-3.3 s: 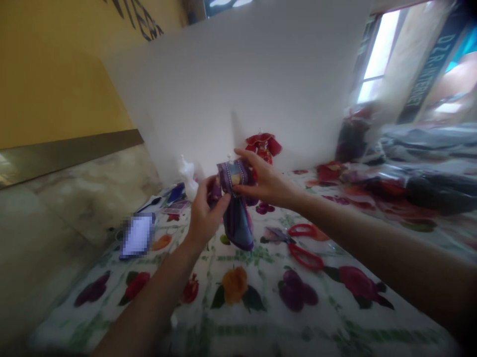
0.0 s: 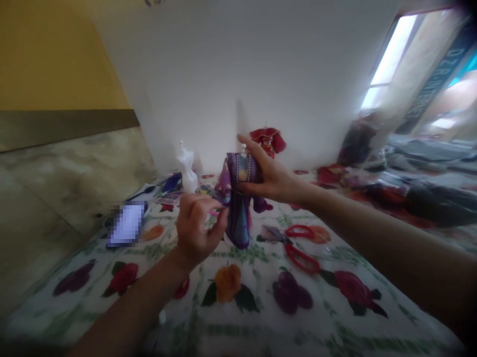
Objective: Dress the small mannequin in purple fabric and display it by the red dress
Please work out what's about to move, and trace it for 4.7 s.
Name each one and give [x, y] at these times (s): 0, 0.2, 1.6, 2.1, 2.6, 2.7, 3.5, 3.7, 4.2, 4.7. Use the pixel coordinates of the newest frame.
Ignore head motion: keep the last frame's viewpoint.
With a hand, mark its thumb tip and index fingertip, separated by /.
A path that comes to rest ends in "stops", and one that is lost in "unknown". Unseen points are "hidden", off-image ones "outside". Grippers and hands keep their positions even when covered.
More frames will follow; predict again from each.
left hand: [223, 212]/[220, 208] [235, 218]/[237, 217] [231, 194]/[231, 194] [231, 194]/[233, 194] [229, 195]/[231, 195] [229, 195]/[231, 195] [224, 195]/[227, 193] [228, 200]/[231, 195] [230, 196]/[231, 196] [231, 196]/[232, 198]
right hand: [240, 187]/[239, 136] [239, 187]/[236, 136] [240, 187]/[234, 139] [239, 183]/[234, 138] [237, 187]/[233, 136] [237, 187]/[233, 135] [238, 185]/[234, 139] [242, 191]/[234, 142] [243, 191]/[233, 146] [242, 190]/[231, 145]

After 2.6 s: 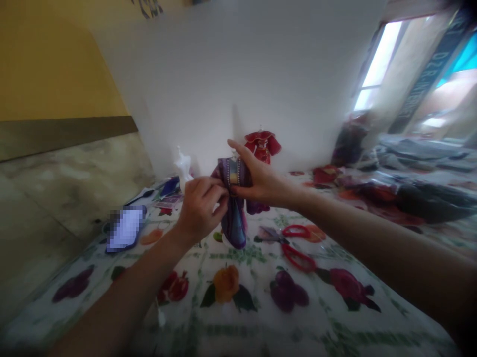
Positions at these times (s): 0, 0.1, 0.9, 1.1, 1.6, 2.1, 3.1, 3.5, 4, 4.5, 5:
right hand: [233, 189]/[228, 141] [233, 190]/[228, 140] [234, 188]/[229, 144] [237, 193]/[228, 146] [238, 193]/[228, 150] stops

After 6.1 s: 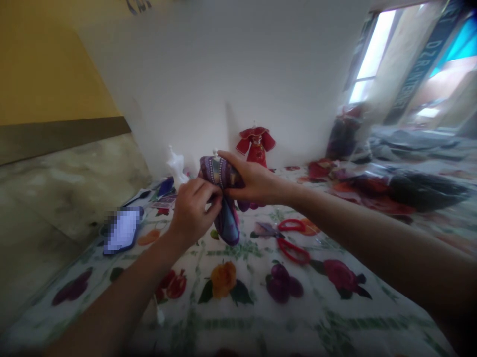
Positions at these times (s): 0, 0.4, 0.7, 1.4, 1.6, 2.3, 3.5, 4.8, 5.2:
left hand: [218, 195]/[219, 196] [211, 194]/[208, 183] [221, 194]/[208, 173] [223, 201]/[216, 188] [227, 202]/[221, 190] [224, 201]/[218, 188] [225, 199]/[217, 188] [217, 199]/[212, 186] [199, 194]/[189, 170]
right hand: [230, 191]/[216, 153] [234, 188]/[222, 155] [234, 190]/[228, 159] unknown

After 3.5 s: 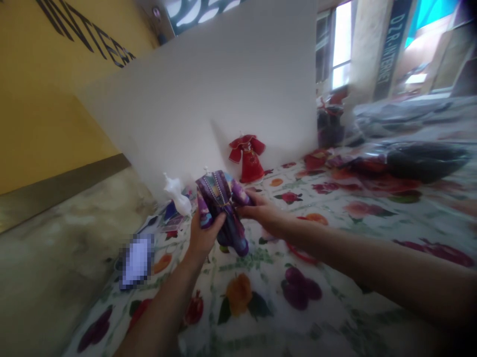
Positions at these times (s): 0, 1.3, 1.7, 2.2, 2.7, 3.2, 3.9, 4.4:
left hand: [224, 212]/[215, 203] [216, 214]/[211, 202] [197, 214]/[184, 192] [205, 184]/[206, 177] [197, 195]/[195, 198] [199, 191]/[196, 187] [201, 191]/[199, 184] [212, 222]/[213, 211]
right hand: [237, 212]/[232, 197] [235, 189]/[238, 169] [221, 176]/[214, 162] [224, 176]/[212, 177] [231, 182]/[227, 181] [231, 172]/[226, 169] [236, 174]/[225, 169] [246, 178]/[235, 169]

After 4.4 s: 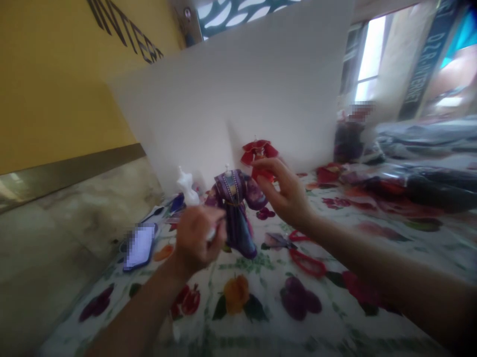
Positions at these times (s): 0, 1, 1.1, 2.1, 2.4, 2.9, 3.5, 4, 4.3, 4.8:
left hand: [221, 218]/[224, 208] [225, 201]/[226, 197] [225, 202]/[226, 197] [238, 213]/[232, 203] [240, 211]/[232, 200] [235, 209]/[230, 201] [230, 212]/[226, 201] [228, 211]/[219, 210] [227, 213]/[220, 212] [229, 213]/[224, 213]
right hand: [260, 180]/[251, 170] [236, 222]/[235, 212] [236, 221]/[235, 213] [245, 235]/[248, 233] [255, 227]/[255, 228] [259, 220]/[260, 224] [252, 214]/[248, 209] [240, 213]/[239, 205] [246, 212]/[245, 204] [246, 209]/[245, 205]

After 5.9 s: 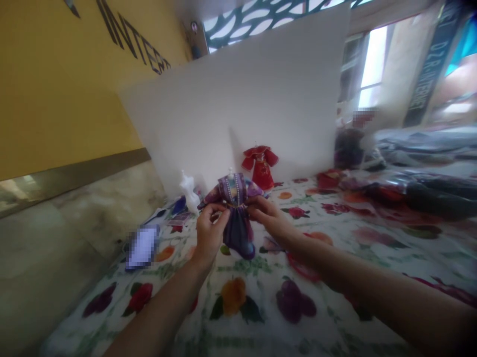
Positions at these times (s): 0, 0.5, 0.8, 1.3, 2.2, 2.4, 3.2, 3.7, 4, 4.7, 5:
left hand: [228, 210]/[224, 211] [227, 208]/[223, 210] [228, 208]/[222, 210] [220, 209]/[217, 213] [219, 182]/[218, 184] [217, 180]/[215, 183] [218, 217]/[215, 208] [230, 223]/[227, 225] [230, 220]/[230, 222] stops
right hand: [246, 209]/[245, 205] [246, 215]/[244, 206] [246, 216]/[244, 206] [256, 204]/[256, 208] [235, 183]/[231, 178] [234, 184]/[230, 180] [240, 174]/[236, 173] [243, 202]/[240, 200] [241, 207]/[237, 206] stops

